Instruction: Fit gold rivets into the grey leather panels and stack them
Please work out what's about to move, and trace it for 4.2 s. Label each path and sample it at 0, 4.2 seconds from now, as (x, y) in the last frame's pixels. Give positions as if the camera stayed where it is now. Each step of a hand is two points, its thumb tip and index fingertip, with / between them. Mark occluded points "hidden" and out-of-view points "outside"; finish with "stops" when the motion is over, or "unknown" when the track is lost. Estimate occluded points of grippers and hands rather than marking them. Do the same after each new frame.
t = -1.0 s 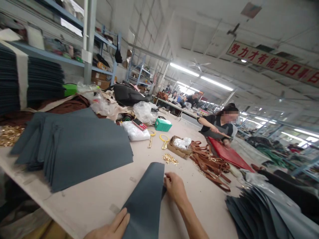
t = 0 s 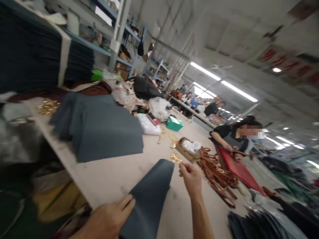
grey leather panel: (110, 133) (110, 184)
right hand: (177, 166)/(175, 168) (127, 202)/(128, 199)

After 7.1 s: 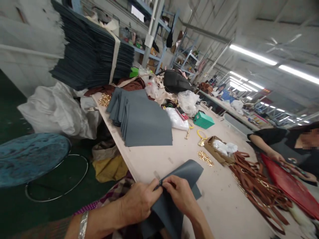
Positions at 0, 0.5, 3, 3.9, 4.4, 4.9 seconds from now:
grey leather panel: (148, 123) (148, 123) (148, 123) (148, 123) (148, 124) (148, 165)
left hand: (144, 205)/(160, 194) (144, 206)/(158, 196) (165, 211)/(171, 184) (151, 205)/(160, 174) (145, 153)/(152, 145) (152, 205)/(154, 202)
right hand: (166, 183)/(163, 188) (163, 184)/(160, 189) outside/(212, 228) (159, 198)/(154, 192) unknown

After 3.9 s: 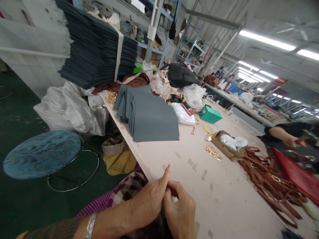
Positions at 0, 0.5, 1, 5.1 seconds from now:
grey leather panel: (155, 119) (155, 121) (158, 159) (198, 169)
left hand: (162, 196)/(169, 168) (154, 147)/(160, 140) (163, 195)/(165, 193) (204, 174)/(207, 165)

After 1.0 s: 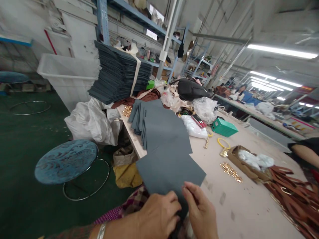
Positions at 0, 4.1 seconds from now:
grey leather panel: (169, 174) (227, 197)
left hand: (176, 218)/(178, 215) (223, 198)/(226, 186)
right hand: (184, 192)/(182, 189) (226, 170)/(227, 166)

